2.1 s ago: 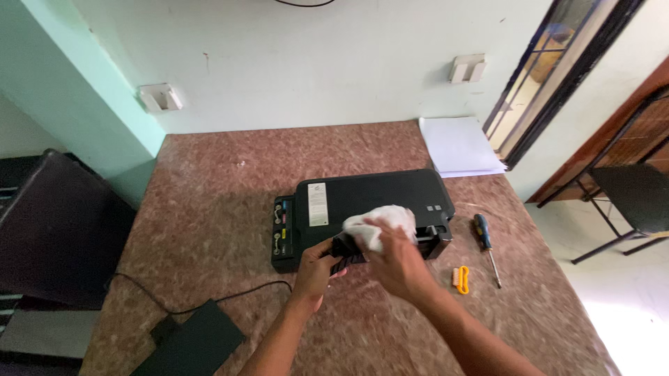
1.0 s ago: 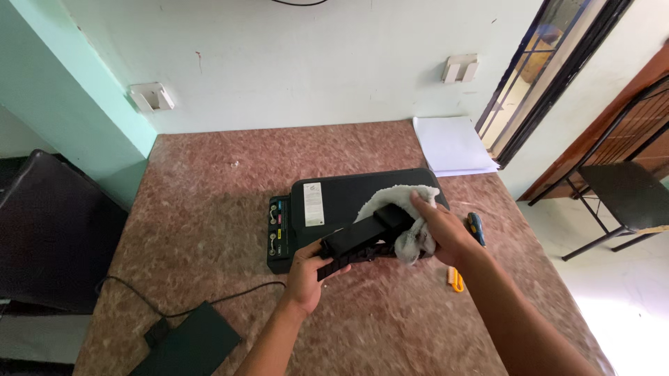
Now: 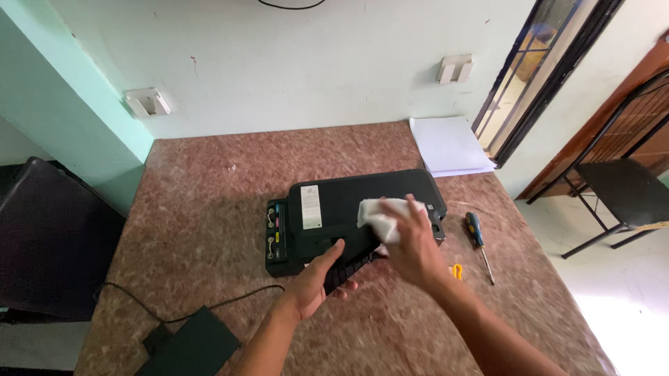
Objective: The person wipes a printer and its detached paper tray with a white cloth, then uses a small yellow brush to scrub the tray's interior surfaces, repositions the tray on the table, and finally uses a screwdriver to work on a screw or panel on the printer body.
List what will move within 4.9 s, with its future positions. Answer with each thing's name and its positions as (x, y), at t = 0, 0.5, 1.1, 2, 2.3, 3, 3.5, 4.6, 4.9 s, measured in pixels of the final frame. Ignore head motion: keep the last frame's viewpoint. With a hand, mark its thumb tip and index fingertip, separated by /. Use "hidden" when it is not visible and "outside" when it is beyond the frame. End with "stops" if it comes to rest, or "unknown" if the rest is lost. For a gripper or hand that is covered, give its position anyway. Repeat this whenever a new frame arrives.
black plastic printer tray: (353, 255) (357, 244) (359, 245) (357, 247) (344, 237) (352, 254) (336, 237) (336, 254) (339, 254)
white cloth: (385, 217) (381, 212) (383, 216) (391, 210) (392, 220) (387, 235) (395, 251) (471, 295) (449, 312)
left hand: (338, 243)/(361, 253) (341, 236)/(356, 248) (351, 243)/(361, 258) (319, 238)/(360, 245) (308, 232)/(357, 235) (329, 232)/(341, 239) (304, 223)/(330, 229) (308, 238)/(310, 247) (311, 238)/(315, 245)
right hand: (386, 237)/(374, 222) (394, 247)/(371, 219) (376, 230)/(369, 220) (412, 194)/(390, 200) (393, 213)/(384, 211) (386, 227)/(386, 224) (388, 239)/(379, 239) (484, 280)/(483, 278) (451, 295)/(455, 295)

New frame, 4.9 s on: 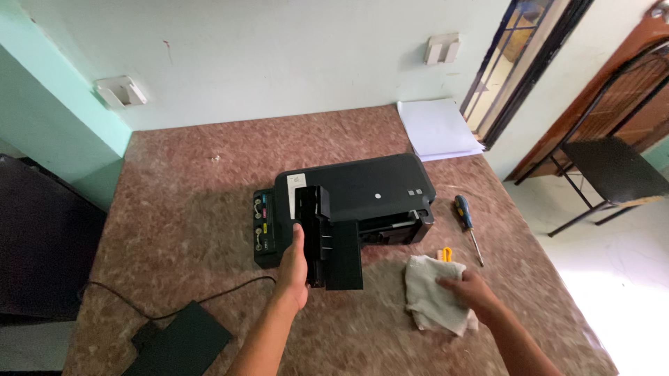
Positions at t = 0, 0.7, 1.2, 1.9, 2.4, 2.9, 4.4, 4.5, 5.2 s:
black plastic printer tray: (326, 242) (321, 243) (324, 243) (332, 238) (324, 232) (321, 232) (312, 230) (311, 231) (305, 230)
white cloth: (437, 295) (438, 299) (459, 300) stops
small yellow brush: (445, 255) (445, 255) (446, 252) (409, 224) (336, 246) (332, 247) (316, 253) (320, 244) (331, 242)
left hand: (297, 227)/(302, 234) (291, 228)/(297, 236) (297, 227)/(299, 235) (301, 226)/(306, 231) (303, 229)/(305, 230) (299, 229)/(304, 227) (284, 228)/(288, 225) (285, 232)/(290, 230) (280, 232)/(283, 230)
right hand: (439, 277)/(444, 277) (436, 309)/(442, 277) (439, 251)/(458, 250) (405, 236)/(407, 235) (337, 251)/(340, 259) (339, 248)/(340, 260) (328, 260)/(329, 274) (328, 251)/(328, 264) (343, 250)/(344, 257)

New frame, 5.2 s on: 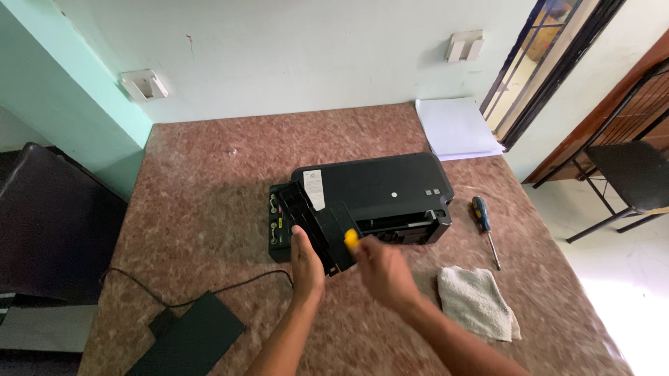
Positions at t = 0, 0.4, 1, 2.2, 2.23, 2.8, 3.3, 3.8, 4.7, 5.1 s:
black plastic printer tray: (320, 228) (329, 233) (344, 247) (341, 246) (340, 245) (333, 237) (336, 246) (340, 248) (346, 250) (338, 238)
small yellow brush: (351, 241) (358, 224) (359, 227) (353, 234) (353, 233) (346, 242) (348, 251) (351, 243) (355, 213) (350, 214)
left hand: (296, 229)/(298, 227) (307, 232)/(321, 247) (321, 241)/(322, 237) (321, 238)/(330, 235) (321, 238)/(328, 235) (312, 234)/(313, 230) (315, 234)/(324, 234) (317, 236)/(330, 251) (320, 237)/(323, 233) (310, 227)/(332, 234)
right hand: (358, 249)/(359, 256) (362, 231)/(363, 235) (361, 233)/(363, 240) (353, 235)/(351, 250) (353, 235)/(352, 250) (350, 243)/(348, 257) (352, 252)/(359, 262) (355, 246)/(357, 254) (357, 221)/(350, 222) (357, 221)/(350, 218)

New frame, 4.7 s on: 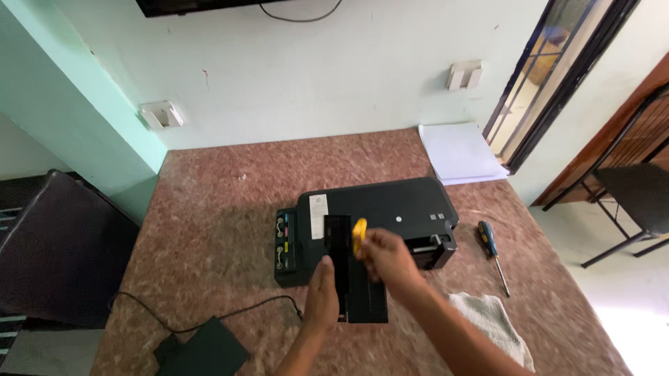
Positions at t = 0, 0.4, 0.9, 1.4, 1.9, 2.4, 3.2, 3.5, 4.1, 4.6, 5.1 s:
black plastic printer tray: (351, 272) (343, 260) (346, 263) (345, 251) (359, 261) (363, 283) (355, 290) (365, 290) (366, 273) (360, 278) (360, 275)
small yellow brush: (360, 235) (355, 236) (357, 245) (356, 246) (385, 227) (390, 225) (371, 259) (367, 263) (373, 245) (370, 241) (384, 241)
left hand: (326, 259)/(328, 255) (316, 249)/(337, 255) (324, 250)/(340, 266) (326, 238)/(336, 253) (358, 268)/(336, 254) (339, 260)/(348, 281) (331, 259)/(358, 266) (337, 259)/(361, 270) (345, 258)/(352, 251) (345, 263)/(348, 256) (341, 261)/(339, 253)
right hand: (362, 243)/(355, 244) (362, 243)/(355, 240) (365, 245)/(359, 248) (367, 248)/(361, 249) (392, 222)/(390, 234) (398, 219)/(397, 235) (379, 259)/(378, 266) (379, 261)/(376, 266) (376, 243)/(371, 255) (377, 234)/(368, 246) (395, 237)/(391, 244)

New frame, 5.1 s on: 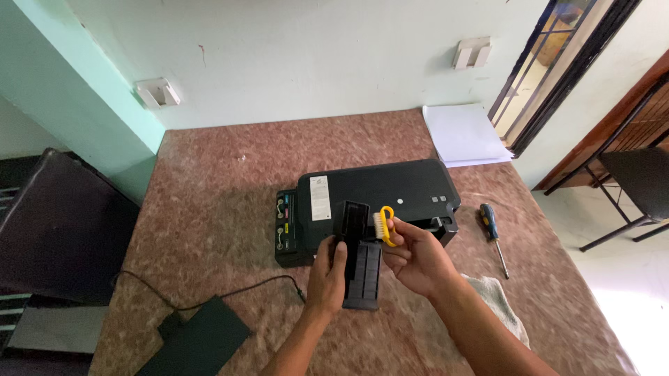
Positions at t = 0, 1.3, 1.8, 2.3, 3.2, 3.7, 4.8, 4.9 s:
black plastic printer tray: (360, 259) (338, 229) (322, 229) (316, 232) (332, 234) (319, 235) (305, 237) (307, 235)
small yellow brush: (385, 226) (348, 253) (348, 264) (352, 249) (352, 236) (361, 252) (345, 255) (349, 238)
left hand: (341, 245)/(339, 238) (312, 225)/(325, 222) (293, 226)/(297, 225) (296, 231)/(301, 229) (315, 224)/(325, 223) (308, 226)/(318, 215) (299, 225)/(297, 220) (299, 226)/(292, 223)
right hand: (395, 221)/(392, 229) (355, 249)/(349, 265) (355, 258)/(354, 275) (357, 258)/(355, 268) (357, 238)/(355, 253) (367, 248)/(363, 262) (347, 251)/(345, 268) (350, 246)/(347, 261)

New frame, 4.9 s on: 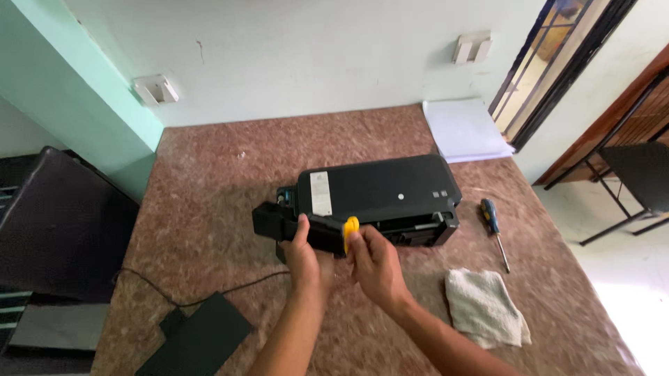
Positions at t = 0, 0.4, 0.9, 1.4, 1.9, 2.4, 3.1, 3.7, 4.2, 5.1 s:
black plastic printer tray: (307, 230) (307, 222) (314, 223) (310, 228) (304, 229) (304, 225) (314, 228) (316, 224) (329, 227) (345, 225)
small yellow brush: (350, 233) (353, 239) (364, 226) (362, 249) (348, 251) (376, 241) (368, 230) (359, 223) (373, 221) (396, 205)
left hand: (300, 221)/(292, 218) (304, 214)/(294, 216) (312, 214)/(301, 220) (302, 212)/(299, 208) (301, 216)/(309, 215) (292, 213)/(297, 202) (302, 218)/(311, 205) (310, 215)/(308, 204) (288, 216)/(280, 196) (301, 224)/(318, 222)
right hand: (350, 241)/(348, 256) (358, 238)/(355, 253) (367, 232)/(362, 248) (370, 245)/(367, 263) (354, 247)/(352, 265) (380, 247)/(373, 260) (373, 229)/(369, 241) (344, 265)/(360, 230) (371, 261)/(375, 229) (407, 204)/(395, 214)

